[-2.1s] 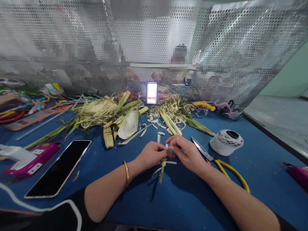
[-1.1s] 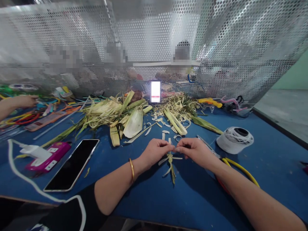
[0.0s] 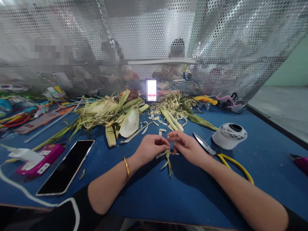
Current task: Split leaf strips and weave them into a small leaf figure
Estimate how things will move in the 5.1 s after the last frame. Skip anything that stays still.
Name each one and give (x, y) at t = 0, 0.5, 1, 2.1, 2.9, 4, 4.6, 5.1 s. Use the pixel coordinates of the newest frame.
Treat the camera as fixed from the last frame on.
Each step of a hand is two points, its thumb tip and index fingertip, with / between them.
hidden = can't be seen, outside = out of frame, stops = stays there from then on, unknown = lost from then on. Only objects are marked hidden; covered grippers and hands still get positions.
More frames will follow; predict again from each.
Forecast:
small woven leaf figure: (168, 157) (166, 155) (168, 155) (167, 151) (161, 145) (165, 149) (164, 149) (166, 150)
left hand: (171, 148)/(169, 148) (164, 147)/(168, 147) (165, 146)/(169, 146) (169, 143)/(170, 145) (160, 137)/(159, 142) (163, 139)/(161, 144) (158, 140)/(159, 144) (162, 140)/(161, 144)
right hand: (174, 143)/(168, 137) (172, 146)/(167, 141) (172, 147)/(169, 140) (170, 145)/(171, 147) (178, 149)/(179, 150) (175, 142)/(180, 148) (174, 140)/(177, 149) (171, 139)/(172, 145)

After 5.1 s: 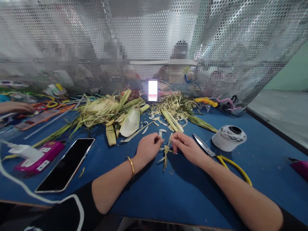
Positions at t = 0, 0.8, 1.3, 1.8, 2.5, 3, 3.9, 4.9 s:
small woven leaf figure: (166, 151) (166, 143) (164, 144) (161, 142) (156, 140) (155, 134) (153, 124) (157, 130)
red and yellow handled scissors: (215, 157) (215, 157) (215, 157) (215, 157) (211, 157) (217, 156) (170, 136) (171, 137)
left hand: (162, 140)/(161, 144) (178, 145)/(176, 143) (170, 141)/(166, 148) (166, 141)/(164, 147) (162, 140)/(158, 144) unknown
right hand: (171, 140)/(172, 145) (172, 137)/(171, 141) (176, 133)/(176, 136) (183, 129)/(182, 126) (204, 157)/(200, 150) (223, 171)/(214, 150) (176, 148)/(171, 145) (167, 148)/(174, 154)

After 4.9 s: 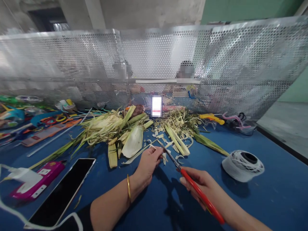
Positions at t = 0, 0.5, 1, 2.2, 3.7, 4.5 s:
small woven leaf figure: (163, 153) (163, 155) (164, 151) (167, 158) (160, 147) (160, 146)
red and yellow handled scissors: (179, 168) (180, 170) (191, 156) (190, 171) (190, 166) (191, 167)
left hand: (164, 148)/(163, 153) (165, 148)/(164, 154) (168, 149)/(168, 151) (169, 157)/(171, 163) (160, 144)/(160, 144) (160, 144)/(162, 145)
right hand: (174, 179)/(182, 185) (173, 182)/(182, 186) (194, 162)/(184, 158) (190, 186)/(184, 174) (188, 180)/(185, 162) (189, 178)/(185, 164)

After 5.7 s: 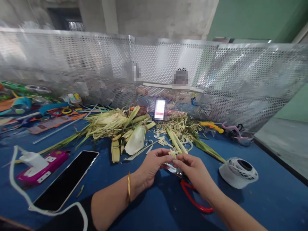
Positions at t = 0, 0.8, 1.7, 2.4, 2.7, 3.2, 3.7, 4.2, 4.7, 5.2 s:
small woven leaf figure: (173, 155) (175, 160) (171, 156) (167, 165) (178, 176) hidden hidden hidden hidden hidden
forked pale green corn husk: (176, 140) (176, 140) (176, 140) (176, 140) (176, 140) (177, 142) (178, 154) (169, 158) (157, 152) (144, 142)
thin green leaf strip: hidden hidden hidden hidden hidden hidden hidden (173, 205) (167, 221) (193, 168)
left hand: (175, 157)/(171, 154) (179, 157)/(175, 161) (179, 160)/(175, 161) (168, 145)/(168, 154) (162, 145)/(161, 148) (167, 154)/(168, 154) (172, 156)/(174, 149) (174, 151)/(169, 151) (154, 139)/(156, 141) (143, 131)/(144, 132)
right hand: (172, 160)/(173, 165) (174, 164)/(176, 173) (175, 163)/(176, 171) (173, 175)/(176, 183) (181, 176)/(180, 180) (185, 156)/(182, 155) (190, 153)/(185, 153) (173, 172)/(169, 171) (171, 214)/(167, 202) (189, 163)/(190, 165)

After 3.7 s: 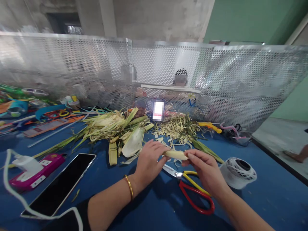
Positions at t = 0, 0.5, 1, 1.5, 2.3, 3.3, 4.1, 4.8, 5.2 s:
red and yellow handled scissors: (180, 176) (180, 176) (180, 176) (180, 176) (173, 198) (178, 153) (182, 153) stops
forked pale green corn husk: (176, 155) (166, 159) (154, 153) (142, 144) (143, 146) (156, 158) (172, 170) (175, 160) (174, 158)
thin green leaf strip: hidden (170, 207) (165, 225) (191, 168) hidden hidden hidden hidden hidden
left hand: (170, 157)/(172, 150) (171, 152)/(167, 152) (152, 141)/(154, 142) (140, 133)/(141, 133) (141, 134)/(143, 135) (155, 144)/(158, 145) (173, 158)/(173, 162) (177, 165)/(173, 162) (176, 168)/(174, 165)
right hand: (188, 153)/(183, 154) (171, 173)/(167, 172) (170, 217)/(165, 205) (187, 164)/(188, 166) (201, 209)/(177, 195) (188, 162)/(184, 153) (179, 159)/(177, 147) (169, 166)/(170, 168) (174, 159)/(172, 162)

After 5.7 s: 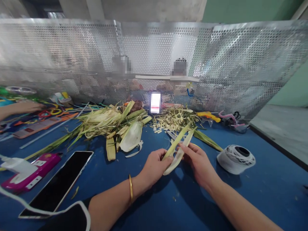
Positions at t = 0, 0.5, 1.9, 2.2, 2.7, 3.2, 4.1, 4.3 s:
forked pale green corn husk: (176, 151) (177, 153) (149, 148) (150, 160) (154, 154) (154, 154) (154, 154) hidden
torn pale corn husk strip: hidden hidden (234, 137) (213, 137) (193, 146) (167, 138) (168, 150) (164, 145)
left hand: (176, 157)/(174, 160) (175, 153)/(174, 160) (147, 133)/(145, 140) (158, 141)/(153, 145) (182, 173)/(182, 176) (173, 153)/(170, 157) (166, 151)/(164, 158) (164, 145)/(161, 153)
right hand: (179, 145)/(177, 146) (182, 145)/(181, 146) (233, 132)/(232, 134) (217, 129)/(217, 133) (191, 138)/(190, 143) (171, 155)/(174, 158) (196, 157)/(188, 145) (194, 157)/(188, 144)

